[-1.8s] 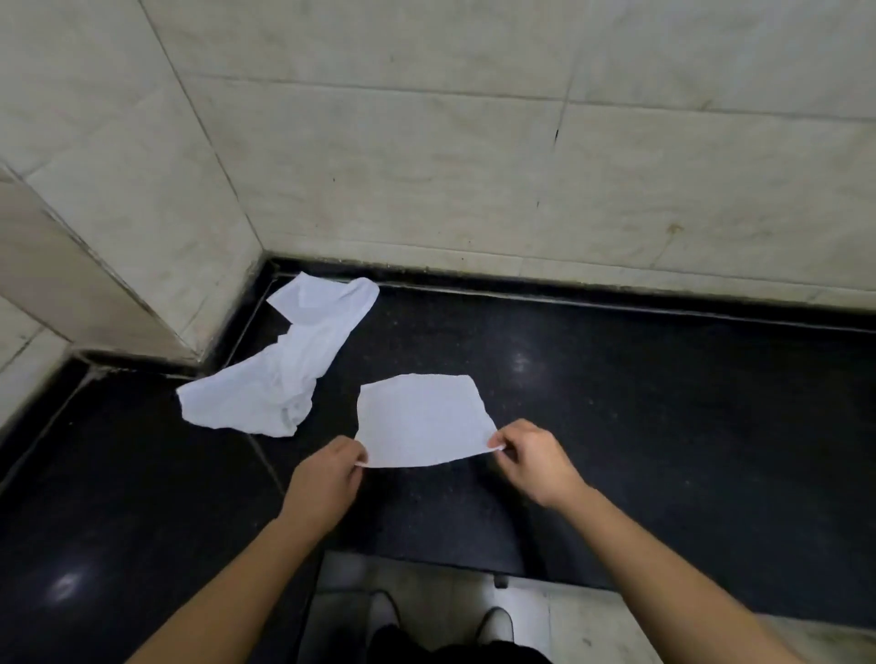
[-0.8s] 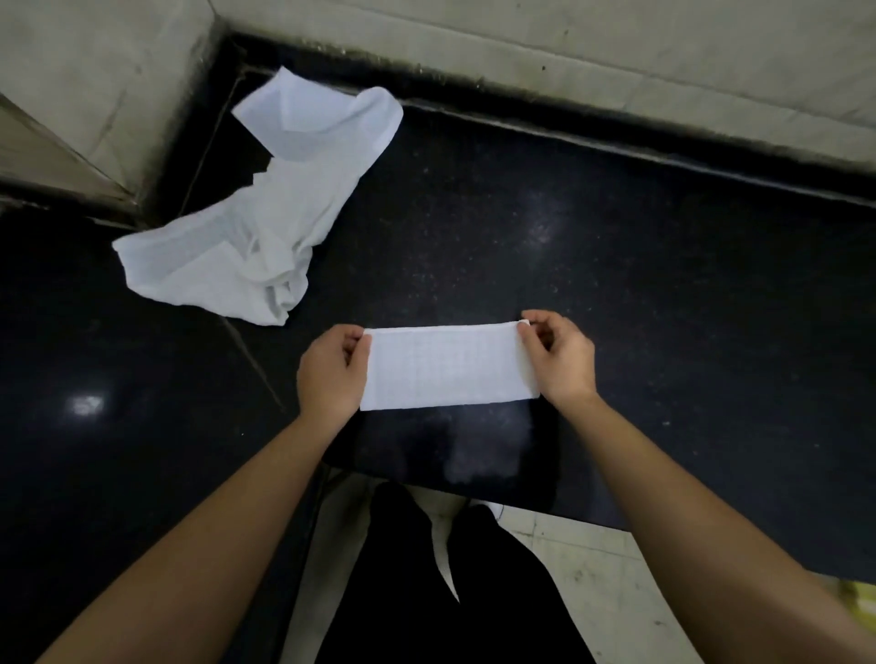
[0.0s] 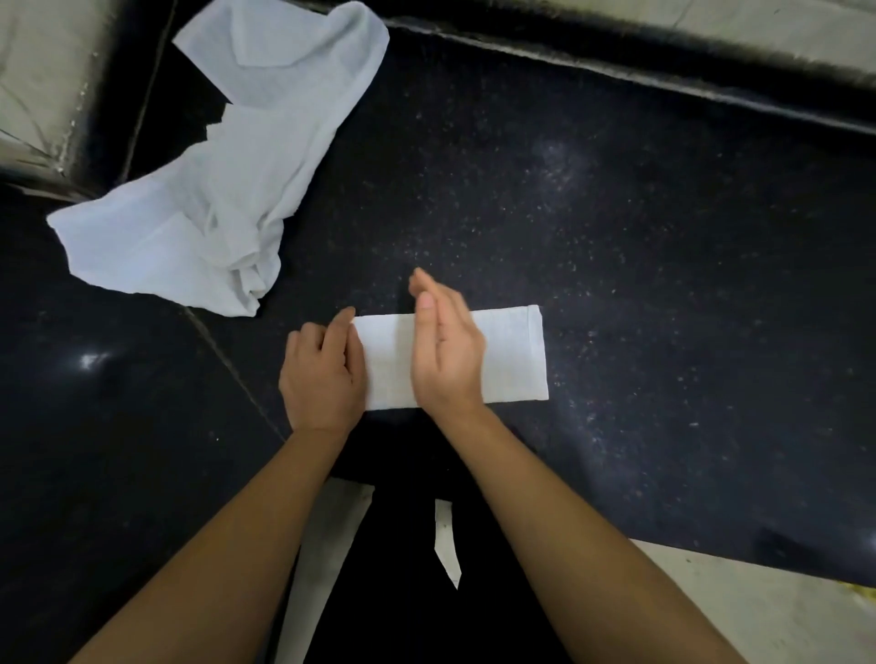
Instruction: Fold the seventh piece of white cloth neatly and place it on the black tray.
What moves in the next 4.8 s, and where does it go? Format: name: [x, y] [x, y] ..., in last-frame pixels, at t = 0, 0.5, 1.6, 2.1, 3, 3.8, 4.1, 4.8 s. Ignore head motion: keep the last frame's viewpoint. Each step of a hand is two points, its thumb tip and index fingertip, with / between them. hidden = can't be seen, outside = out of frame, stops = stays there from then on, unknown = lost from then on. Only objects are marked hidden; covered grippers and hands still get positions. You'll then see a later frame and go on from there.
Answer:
white square cloth: [449, 357] [448, 359] [411, 360] [391, 353] [393, 362] [377, 359] [354, 330] outside
left hand: [344, 333]/[342, 312] [342, 333]/[343, 313] [321, 330]/[328, 309] [280, 315]/[296, 308] [368, 369]/[355, 313] [312, 336]/[299, 303] [285, 270]/[356, 300] outside
right hand: [430, 301]/[423, 274] [583, 299]/[576, 280] [451, 335]/[462, 312] [335, 355]/[358, 328] [436, 343]/[461, 306] [402, 340]/[408, 331] [398, 310]/[430, 253] outside

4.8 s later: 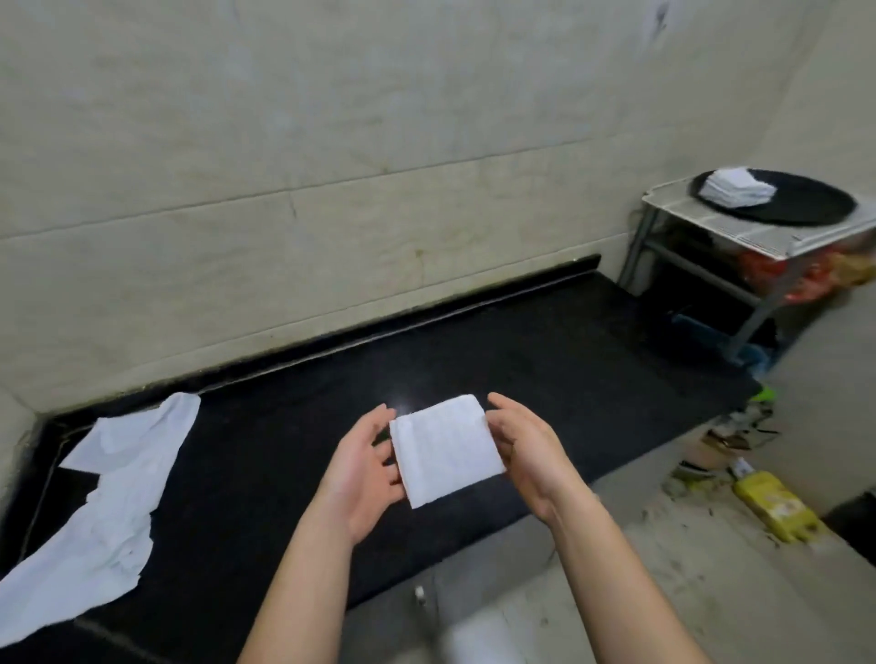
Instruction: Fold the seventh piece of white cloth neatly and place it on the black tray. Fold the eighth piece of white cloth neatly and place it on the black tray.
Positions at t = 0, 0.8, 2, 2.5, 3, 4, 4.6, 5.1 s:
white square cloth: [446, 449] [818, 411] [865, 151] [826, 170] [863, 146] hidden hidden hidden
left hand: [394, 411]/[409, 416] [770, 380]/[770, 393] [821, 143]/[826, 156] [795, 155]/[780, 177] [822, 90]/[789, 89] [610, 354]/[528, 337] [309, 516]/[169, 522] outside
right hand: [488, 418]/[484, 400] [864, 388]/[824, 394] [856, 143]/[834, 159] [816, 155]/[798, 172] [841, 88]/[839, 78] [601, 268]/[559, 213] [357, 382]/[312, 315] [121, 413]/[89, 351]

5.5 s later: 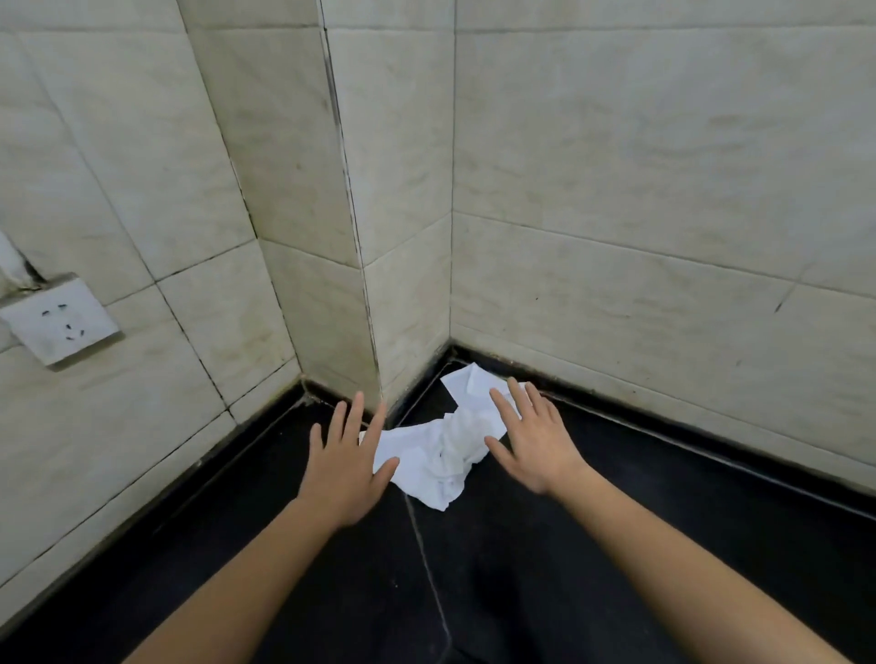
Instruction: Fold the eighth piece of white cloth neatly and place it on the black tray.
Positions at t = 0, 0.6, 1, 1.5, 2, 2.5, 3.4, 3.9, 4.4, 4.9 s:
white square cloth: [413, 463] [402, 452] [397, 501] [380, 561] [384, 578] [405, 588] [337, 462] [363, 605] [354, 576] [354, 572]
left hand: [396, 451]/[378, 402] [393, 461]/[402, 430] [389, 537]/[401, 511] [371, 584]/[374, 570] [361, 577]/[366, 570] [393, 543]/[392, 512] [281, 514]/[284, 497] outside [282, 596]/[280, 591] [277, 575]/[276, 578]
right hand: [488, 432]/[497, 386] [445, 497]/[433, 483] [443, 522]/[443, 523] [440, 559]/[441, 556] [444, 559]/[440, 552] [474, 570]/[463, 546] [418, 474]/[415, 471] [446, 632]/[440, 634] [409, 533]/[411, 530] [397, 513]/[403, 519]

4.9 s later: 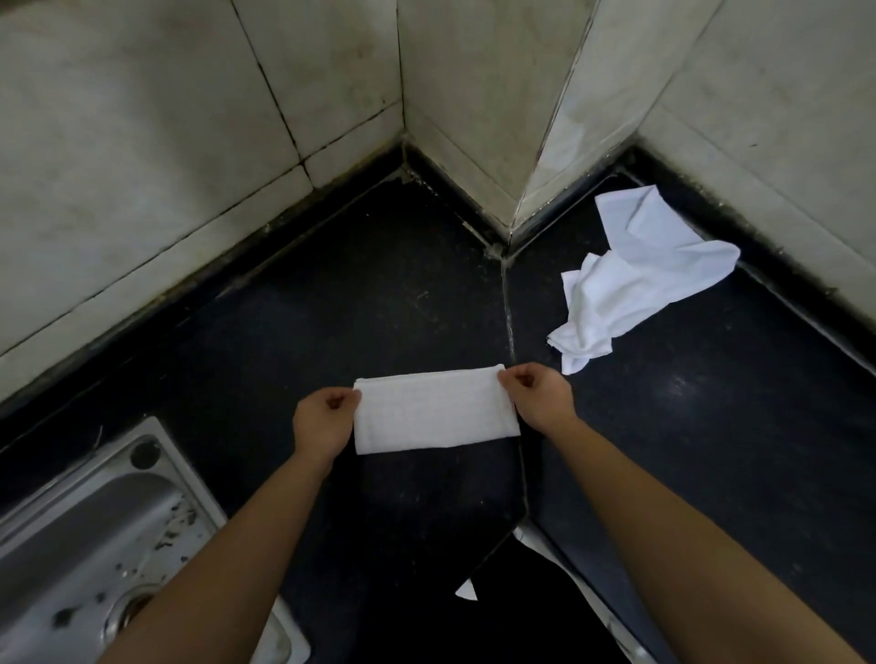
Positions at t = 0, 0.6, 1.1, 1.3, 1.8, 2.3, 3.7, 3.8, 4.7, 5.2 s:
white square cloth: [435, 409] [437, 408] [431, 405] [428, 409] [432, 407] [442, 406] [390, 409] stops
left hand: [354, 394]/[353, 393] [356, 388]/[343, 374] [380, 416]/[368, 374] [380, 416]/[369, 375] [389, 414]/[375, 372] [429, 416]/[412, 369] [332, 409]/[337, 397] [334, 410]/[336, 398] [362, 437]/[357, 383] [360, 436]/[355, 383]
right hand: [501, 371]/[505, 377] [508, 371]/[514, 364] [409, 411]/[420, 367] [468, 401]/[480, 361] [488, 401]/[512, 366] [503, 409]/[523, 394] [380, 407]/[385, 390] [364, 413]/[370, 395] [401, 440]/[409, 378] [409, 391]/[428, 391]

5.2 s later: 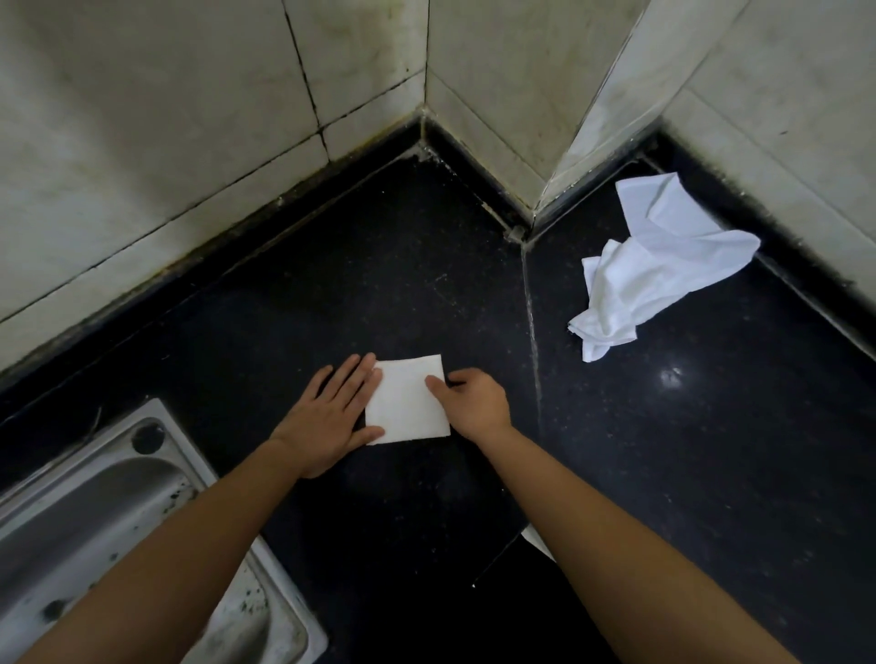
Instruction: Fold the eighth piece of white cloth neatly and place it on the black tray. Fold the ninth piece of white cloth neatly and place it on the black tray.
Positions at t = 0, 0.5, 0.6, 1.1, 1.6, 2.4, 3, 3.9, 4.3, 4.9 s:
white square cloth: [407, 398] [468, 375] [488, 370] [804, 535] outside hidden hidden hidden hidden hidden
left hand: [379, 420]/[371, 365] [406, 356]/[385, 340] [447, 354]/[439, 345] [819, 501]/[806, 489] outside unknown
right hand: [430, 374]/[446, 375] [470, 359]/[484, 359] [509, 356]/[513, 348] outside outside unknown

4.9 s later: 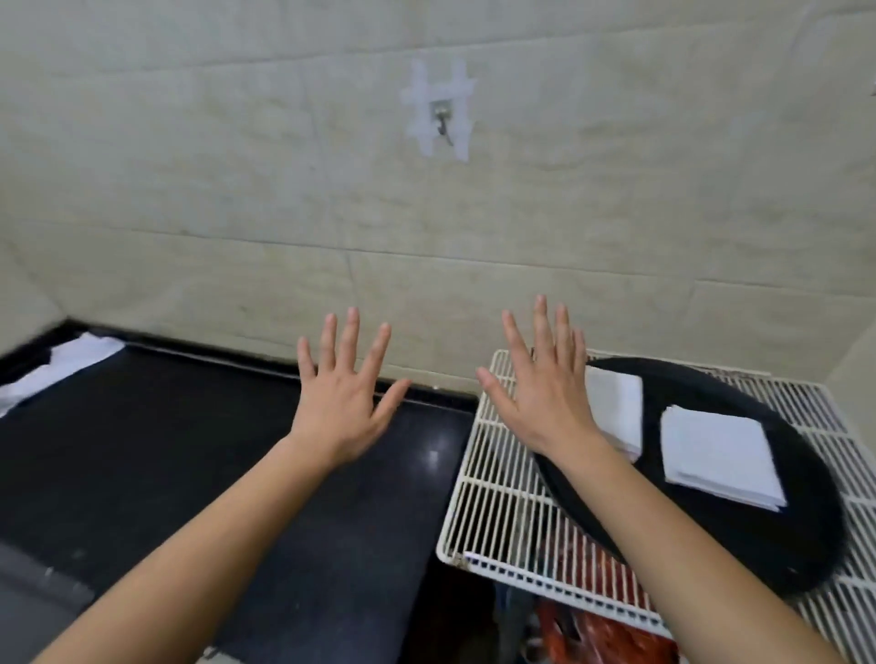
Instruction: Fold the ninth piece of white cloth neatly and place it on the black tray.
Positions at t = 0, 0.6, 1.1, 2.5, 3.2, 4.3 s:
white square cloth: [25, 387] [25, 387] [25, 387] [20, 403] outside [16, 424]
left hand: [401, 382]/[378, 332] outside outside outside outside outside
right hand: [484, 368]/[510, 310] outside outside [2, 386]/[15, 367] outside outside

